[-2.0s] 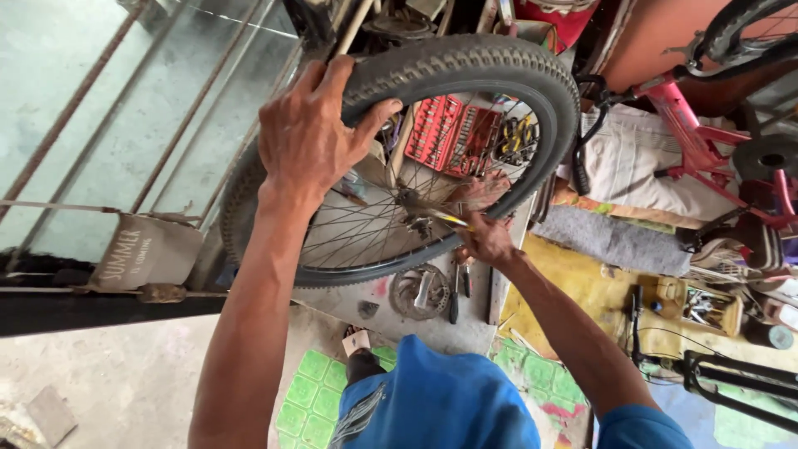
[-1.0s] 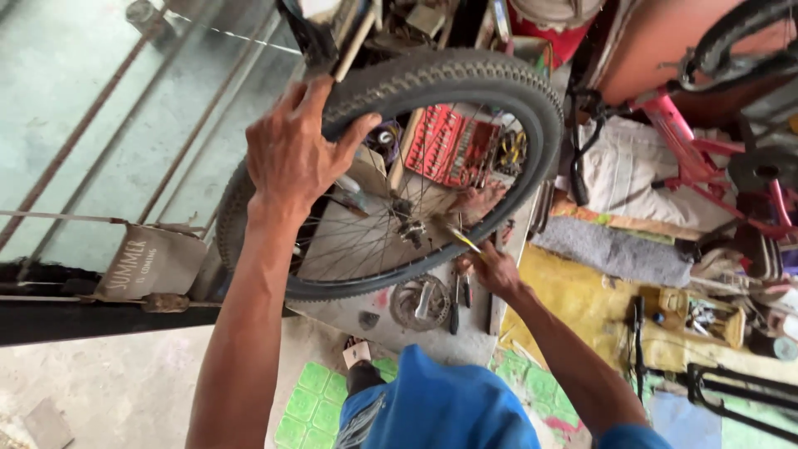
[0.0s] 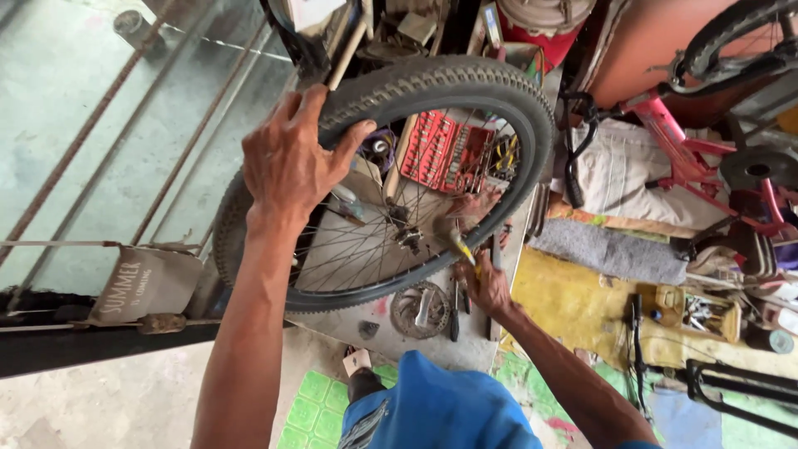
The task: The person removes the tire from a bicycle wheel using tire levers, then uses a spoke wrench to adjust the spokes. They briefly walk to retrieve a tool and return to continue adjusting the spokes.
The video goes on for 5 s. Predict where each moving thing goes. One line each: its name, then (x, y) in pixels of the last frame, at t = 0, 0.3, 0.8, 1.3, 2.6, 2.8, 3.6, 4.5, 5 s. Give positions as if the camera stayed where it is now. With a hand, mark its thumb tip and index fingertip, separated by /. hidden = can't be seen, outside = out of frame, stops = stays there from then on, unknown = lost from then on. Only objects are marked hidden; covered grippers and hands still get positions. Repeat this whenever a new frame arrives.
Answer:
bicycle wheel with black knobby tire: (393, 206) (390, 209) (392, 215) (382, 220) (377, 201) (366, 201) (358, 197) (352, 205) (353, 204)
cleaning brush with yellow handle: (463, 247) (449, 247) (451, 232) (487, 234) (572, 70) (552, 73) (423, 221) (442, 219) (439, 218)
left hand: (370, 127)/(322, 94) (368, 128)/(319, 96) (373, 142)/(325, 104) (351, 151)/(305, 117) (330, 185)/(282, 169) (338, 195)/(277, 165) (382, 138)/(311, 114) (368, 154)/(297, 129) (392, 152)/(320, 117)
right hand: (463, 263)/(475, 244) (452, 261)/(462, 245) (468, 237)/(473, 232) (496, 235)/(504, 225) (517, 107)/(523, 112) (501, 106)/(511, 112) (442, 221)/(448, 220) (463, 219)/(465, 211) (458, 217)/(456, 208)

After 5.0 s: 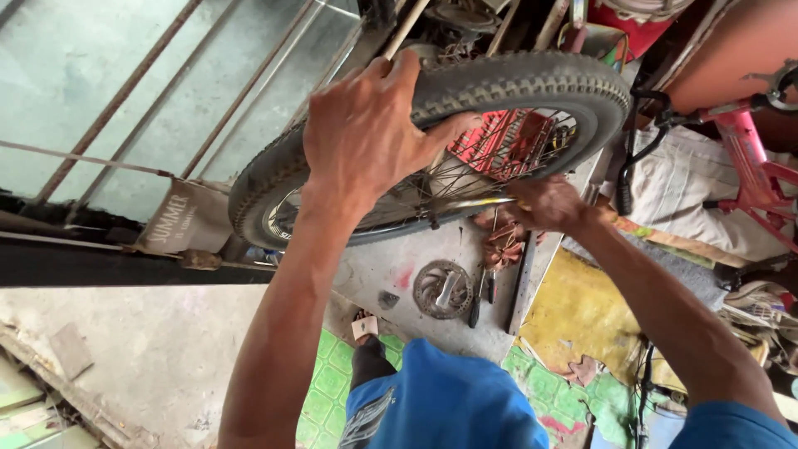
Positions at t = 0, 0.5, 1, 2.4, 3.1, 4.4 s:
cleaning brush with yellow handle: (486, 201) (482, 212) (467, 210) (494, 218) (480, 208) (471, 211)
left hand: (476, 122)/(405, 71) (476, 145)/(409, 102) (475, 128)/(403, 91) (475, 96)/(398, 68) (472, 102)/(394, 69) (464, 94)/(390, 73)
right hand: (507, 203)/(507, 194) (506, 216)/(507, 208) (493, 216)/(499, 213) (512, 226)/(513, 225) (493, 216)/(494, 213) (487, 216)/(486, 207)

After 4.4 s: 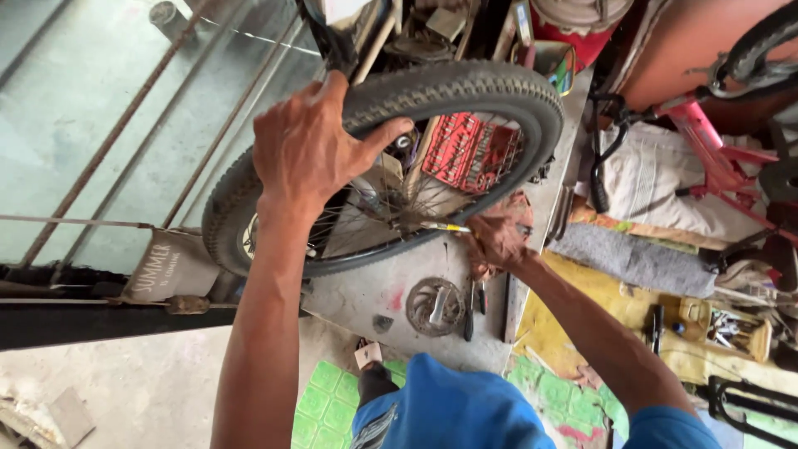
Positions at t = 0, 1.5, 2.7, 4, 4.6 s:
bicycle wheel with black knobby tire: (388, 190) (393, 204) (394, 210) (379, 201) (376, 202)
cleaning brush with yellow handle: (446, 227) (599, 166) (581, 88) (438, 230) (446, 231)
left hand: (408, 123)/(342, 112) (412, 176)/(342, 157) (358, 213)/(285, 151) (394, 124)/(340, 74) (391, 128)/(335, 79)
right hand: (462, 230)/(460, 222) (546, 172)/(561, 176) (519, 112)/(530, 89) (433, 232)/(436, 232) (439, 238)/(440, 228)

